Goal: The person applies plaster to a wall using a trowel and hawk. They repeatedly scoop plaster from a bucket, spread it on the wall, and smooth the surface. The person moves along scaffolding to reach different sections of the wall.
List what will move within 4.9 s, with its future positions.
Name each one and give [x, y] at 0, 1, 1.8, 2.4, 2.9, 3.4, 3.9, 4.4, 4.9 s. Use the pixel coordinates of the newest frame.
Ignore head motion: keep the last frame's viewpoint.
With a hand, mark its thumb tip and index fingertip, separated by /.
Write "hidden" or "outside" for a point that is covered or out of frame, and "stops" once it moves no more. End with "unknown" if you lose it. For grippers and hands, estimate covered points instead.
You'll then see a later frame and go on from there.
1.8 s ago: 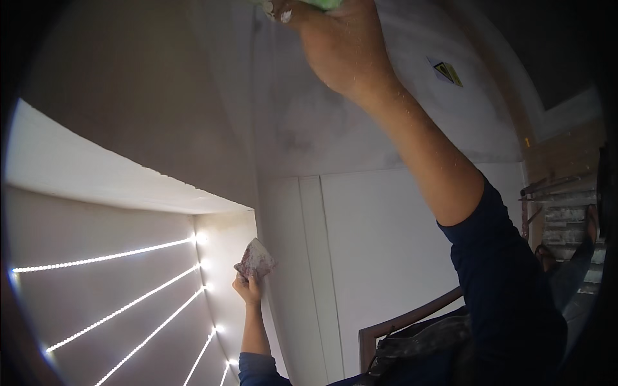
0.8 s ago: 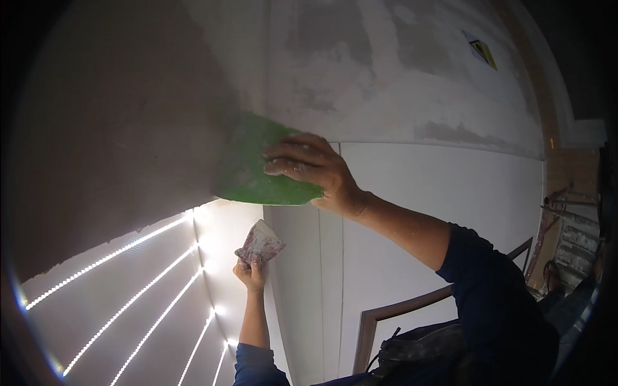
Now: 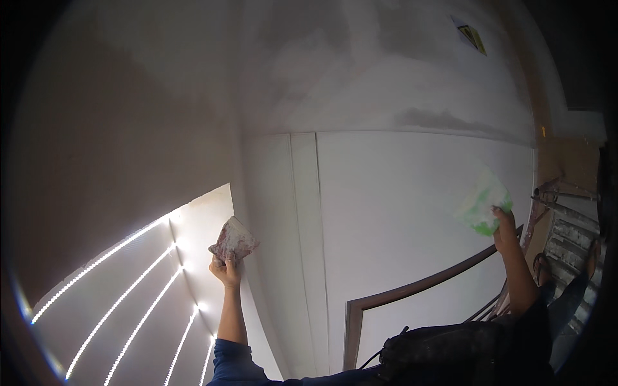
green plastic scraper: [483, 203] [304, 128] [345, 161] [291, 146] [265, 123] [228, 112] [222, 78] [242, 112] [253, 90]
red plaster-covered scraper: [234, 240] [232, 199] [302, 195] [279, 191] [256, 196] [217, 215] [215, 201] [221, 207] [233, 198]
left hand: [229, 252]/[227, 247] [227, 205]/[225, 207] [306, 201]/[300, 201] [282, 199]/[277, 200] [256, 205]/[253, 210] [211, 224]/[211, 225] [210, 210]/[209, 215] [216, 214]/[215, 220] [228, 207]/[226, 213]
right hand: [495, 211]/[494, 200] [315, 129]/[313, 132] [348, 162]/[343, 162] [299, 155]/[295, 144] [275, 133]/[267, 125] [231, 123]/[225, 110] [231, 88]/[228, 83] [242, 118]/[233, 108] [261, 104]/[252, 94]

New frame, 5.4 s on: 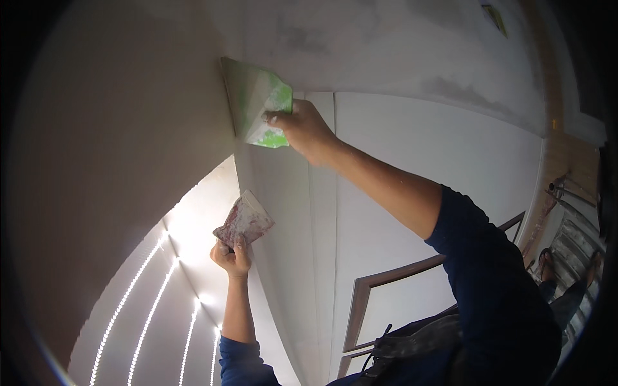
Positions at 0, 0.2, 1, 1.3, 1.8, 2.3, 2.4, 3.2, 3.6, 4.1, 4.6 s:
green plastic scraper: [256, 103] [282, 165] [345, 207] [288, 197] [269, 302] hidden hidden hidden hidden hidden hidden
red plaster-covered scraper: [244, 219] [264, 258] [291, 305] [281, 305] [267, 309] [286, 366] [284, 375] outside outside outside outside
left hand: [238, 236]/[236, 238] [259, 280]/[255, 278] [287, 322]/[281, 318] [278, 321]/[274, 319] [265, 322]/[263, 318] [281, 378]/[276, 370] outside/[274, 379] outside outside outside outside
right hand: [264, 118]/[260, 121] [319, 219]/[303, 210] [360, 218]/[352, 200] [296, 204]/[291, 195] [280, 309]/[273, 301] unknown

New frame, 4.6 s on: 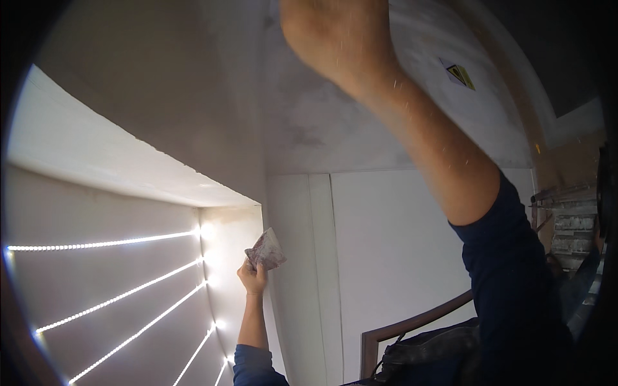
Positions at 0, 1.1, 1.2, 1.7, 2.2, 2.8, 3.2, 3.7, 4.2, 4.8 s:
green plastic scraper: hidden [526, 187] [533, 182] [537, 162] [521, 181] [514, 195] [510, 187] [504, 208] [446, 243] [408, 257]
red plaster-covered scraper: [265, 251] [488, 210] [494, 210] [506, 207] [486, 207] [469, 189] [472, 187] [478, 243] [486, 254] [490, 258]
left hand: [261, 260]/[259, 257] [485, 216]/[484, 209] [488, 214]/[486, 206] [501, 207]/[500, 203] [477, 213]/[474, 212] [468, 194]/[468, 190] [470, 194]/[471, 189] [476, 248]/[475, 242] [482, 261]/[481, 256] [484, 264]/[484, 259]
right hand: outside [530, 200]/[532, 189] [536, 194]/[538, 184] [539, 166]/[540, 158] [525, 187]/[525, 180] [515, 198]/[516, 194] [512, 191]/[513, 186] [507, 202]/[510, 197] [456, 256]/[455, 240] [418, 253]/[414, 250]

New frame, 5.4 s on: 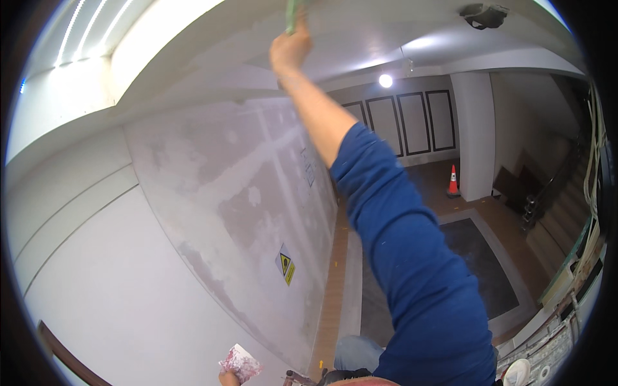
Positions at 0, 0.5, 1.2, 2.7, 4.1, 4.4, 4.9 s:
green plastic scraper: [292, 15] outside [210, 36] [437, 1] outside [436, 0] [461, 5]
red plaster-covered scraper: [240, 364] [239, 358] [245, 364] [251, 366] [257, 364] stops
left hand: [228, 364]/[231, 363] [233, 354]/[236, 354] [234, 363]/[238, 364] [245, 370]/[248, 375] [255, 370]/[250, 371] stops
right hand: [288, 30]/[297, 9] [461, 7]/[464, 2] [220, 59]/[221, 37] outside/[424, 1] [316, 20]/[320, 11] outside [453, 3]/[450, 0]

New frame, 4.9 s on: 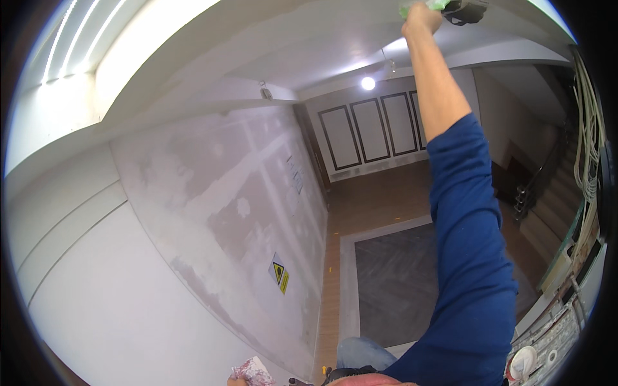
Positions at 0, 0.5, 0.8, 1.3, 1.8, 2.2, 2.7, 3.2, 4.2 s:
green plastic scraper: [423, 7] [345, 21] [333, 7] [348, 6] [360, 7] [408, 0] [190, 69] [157, 150] [285, 288]
red plaster-covered scraper: [252, 372] [244, 376] [244, 378] [250, 384] [249, 375] [241, 377] [229, 379] [216, 376] [257, 322]
left hand: [248, 376]/[244, 377] [238, 374]/[236, 374] [236, 379]/[234, 377] [238, 384]/[237, 380] [239, 380]/[239, 376] [233, 382]/[232, 377] [223, 384]/[221, 379] [210, 379]/[208, 375] [252, 318]/[256, 318]
right hand: [414, 6]/[412, 4] [330, 36]/[334, 35] [325, 18]/[333, 1] [362, 9]/outside [350, 12]/outside [380, 16]/[381, 18] [183, 81]/[192, 55] [154, 161]/[159, 151] [283, 291]/[283, 290]

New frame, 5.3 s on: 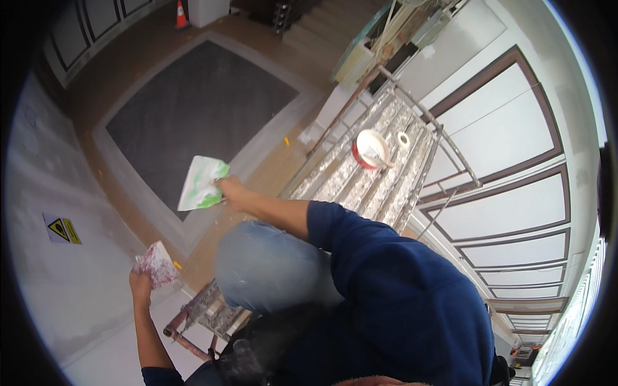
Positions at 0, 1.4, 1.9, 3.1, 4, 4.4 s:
green plastic scraper: [203, 183] [317, 167] stops
red plaster-covered scraper: [156, 264] [36, 117] [96, 198] [205, 113] [358, 89] [355, 87]
right hand: [212, 180]/[211, 181] [354, 166]/[363, 154] [356, 176]/[366, 165] [364, 168]/[374, 160] [357, 183]/[367, 179] [364, 185]/[372, 179]

